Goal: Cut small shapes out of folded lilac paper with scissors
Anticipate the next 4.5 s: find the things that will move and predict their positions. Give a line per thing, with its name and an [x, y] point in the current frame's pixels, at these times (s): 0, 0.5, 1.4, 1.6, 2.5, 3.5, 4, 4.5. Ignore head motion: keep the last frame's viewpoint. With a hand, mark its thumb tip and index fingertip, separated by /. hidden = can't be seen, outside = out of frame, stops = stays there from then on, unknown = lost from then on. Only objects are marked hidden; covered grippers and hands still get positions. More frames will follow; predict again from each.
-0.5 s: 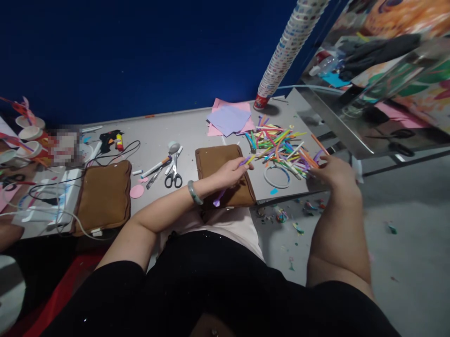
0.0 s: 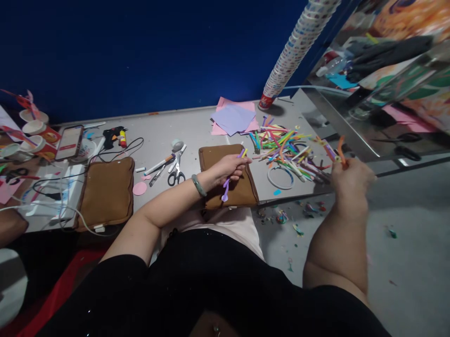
bunch of purple and yellow straws: [233, 175] [246, 172] [259, 169] [262, 178] hidden [229, 159] [218, 161] [224, 155]
bunch of orange and purple straws: [336, 153] [334, 147] [278, 153] [285, 168] hidden [266, 165] [265, 171] [291, 142]
yellow and teal paper figure: hidden [337, 122] [291, 136] [310, 150] [358, 198] hidden hidden hidden
left hand: [249, 161]/[249, 162] [264, 157]/[261, 159] [286, 156]/[278, 158] [294, 168]/[286, 169] unknown
right hand: [334, 162]/[335, 164] [323, 156]/[316, 159] [292, 154]/[297, 159] [306, 149]/[308, 154] [346, 193]/[347, 197] [271, 167]/[274, 172] [267, 171]/[275, 179] [286, 145]/[283, 157]

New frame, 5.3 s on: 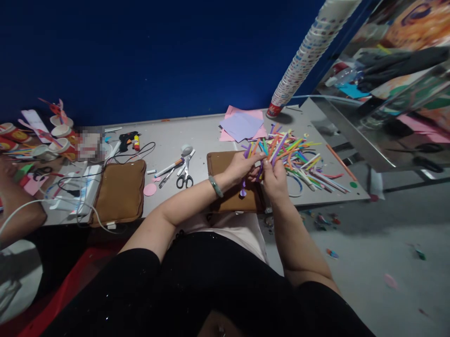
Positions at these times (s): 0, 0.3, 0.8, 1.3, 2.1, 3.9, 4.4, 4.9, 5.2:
bunch of purple and yellow straws: [247, 169] [259, 168] [271, 204] [244, 173] [260, 201] [250, 171] [248, 180] [238, 168] [256, 173]
bunch of orange and purple straws: [276, 154] [298, 161] [301, 161] [304, 160] [353, 151] [265, 156] [309, 143] [328, 162] [314, 188]
left hand: [270, 148]/[261, 159] [269, 162]/[266, 168] [280, 200]/[283, 191] [271, 164]/[260, 176] [275, 199]/[270, 203] [254, 172]/[250, 177] [257, 183]/[256, 189] [254, 153]/[257, 160] [276, 168]/[274, 169]
right hand: [265, 158]/[265, 162] [290, 154]/[283, 162] unknown

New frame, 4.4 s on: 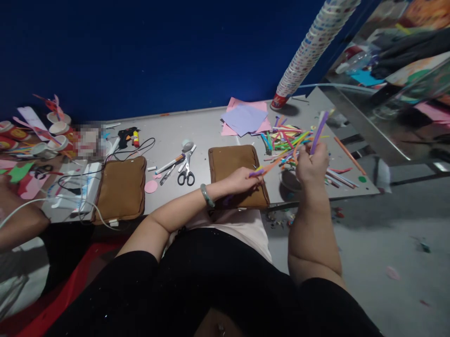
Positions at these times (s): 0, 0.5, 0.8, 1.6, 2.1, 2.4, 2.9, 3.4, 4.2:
bunch of purple and yellow straws: [251, 176] [240, 163] [259, 168] [265, 161] [262, 161] [267, 172] [267, 176] [257, 163] [242, 154]
bunch of orange and purple straws: [316, 136] [337, 156] [320, 184] [281, 162] [274, 164] [277, 175] [277, 178] [264, 166] [249, 154]
left hand: [260, 179]/[259, 185] [257, 147]/[260, 155] [281, 163]/[279, 164] [285, 149]/[292, 154] [284, 153]/[288, 161] [290, 170]/[288, 178] [291, 175]/[286, 183] [285, 153]/[266, 161] [253, 137]/[257, 141]
right hand: [297, 148]/[304, 148] [311, 163]/[316, 178] [312, 196]/[312, 195] [305, 184]/[303, 187] [292, 183]/[292, 186] [297, 170]/[297, 177] [306, 162]/[301, 172] [302, 174]/[303, 175] [306, 196]/[303, 203]

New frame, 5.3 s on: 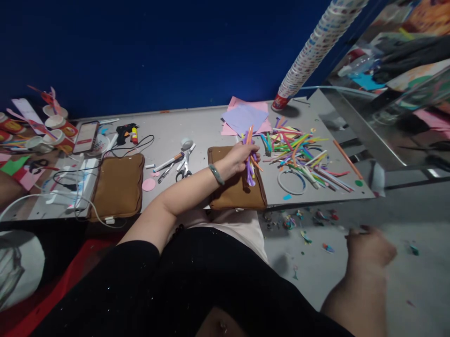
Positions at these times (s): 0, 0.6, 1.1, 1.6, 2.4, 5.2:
bunch of purple and yellow straws: [250, 157] [259, 156] [258, 148] [260, 155] stops
left hand: [260, 149]/[254, 144] [265, 147]/[262, 142] [265, 146]/[259, 144] [241, 150]/[239, 140] [188, 166]/[194, 160] unknown
right hand: [350, 227]/[357, 223] [259, 159]/[265, 144] [257, 157]/[256, 148] [273, 158]/[273, 151] [265, 134]/[274, 131] unknown

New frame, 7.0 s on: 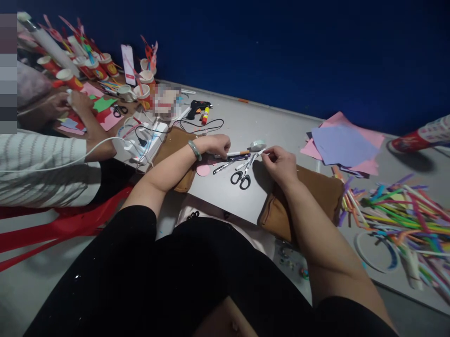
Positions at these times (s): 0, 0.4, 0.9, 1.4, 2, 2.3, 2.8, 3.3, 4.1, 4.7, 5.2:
lilac paper sheet: [345, 145] [345, 145] [345, 145] [345, 145] [352, 138] [345, 139] [254, 125] [238, 102] [240, 107] [236, 101] [236, 101]
white marker with orange tip: [238, 154] [225, 140] [224, 142] [224, 141] hidden hidden hidden hidden [218, 147] [218, 147] hidden
round silver tape roll: [258, 145] [258, 145] [258, 145] [258, 145] [258, 145] [258, 145] [258, 145] [258, 145] [222, 184] stops
purple thread snips: [233, 159] [233, 159] [233, 159] [233, 159] [233, 159] [233, 159] [233, 159] [233, 159] [236, 157] [222, 155] [218, 149]
white pen: [252, 157] [250, 158] [250, 158] [250, 158] [250, 158] [250, 158] [250, 158] [250, 158] [244, 159] [233, 139] [223, 137]
clear pen with black tip: [224, 167] [224, 167] [224, 167] [224, 167] [224, 167] [224, 167] [224, 167] [224, 167] [224, 167] [213, 167] [212, 165]
left hand: [222, 158]/[223, 157] [218, 144]/[221, 136] [211, 161]/[208, 158] [205, 153]/[209, 154] [242, 143]/[242, 144] [243, 143]/[246, 144] [247, 114]/[249, 123] [227, 108]/[228, 107] [232, 111]/[229, 112] [227, 106]/[226, 107] [227, 106]/[225, 108]
right hand: [262, 155]/[261, 155] [245, 175]/[241, 173] [247, 177]/[248, 178] [249, 171]/[248, 170] [325, 151]/[328, 153] [336, 149]/[335, 151] [269, 135]/[260, 136] [264, 145]/[259, 139] [252, 158]/[244, 149] [227, 149]/[223, 151] [232, 144]/[226, 143]

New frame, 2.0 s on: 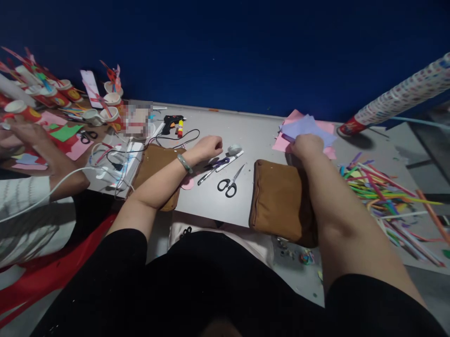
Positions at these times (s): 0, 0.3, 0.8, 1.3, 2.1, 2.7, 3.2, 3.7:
lilac paper sheet: [309, 131] [304, 132] [227, 133] [208, 113] [211, 117] [206, 113] [206, 113] [219, 122]
round silver tape roll: [234, 149] [234, 149] [234, 149] [234, 149] [209, 194] stops
purple thread snips: [217, 163] [217, 163] [217, 163] [217, 163] [216, 165] [204, 164] [198, 160] [218, 176]
white pen: [230, 161] [230, 161] [230, 161] [230, 161] [225, 165] [210, 148] [201, 148] hidden
clear pen with black tip: [207, 175] [207, 175] [207, 175] [207, 175] [207, 175] [196, 178] stops
left hand: [219, 151]/[220, 151] [221, 150]/[223, 150] [218, 124]/[222, 131] [199, 120]/[200, 119] [204, 122]/[202, 123] [198, 118]/[198, 119] [199, 118]/[197, 120] [210, 127]/[207, 127]
right hand: [291, 145]/[294, 147] [300, 143]/[300, 144] [241, 140]/[234, 142] [240, 149]/[234, 144] [232, 163]/[223, 156] [207, 158]/[204, 160] [210, 153]/[204, 153] [229, 183]/[230, 179]

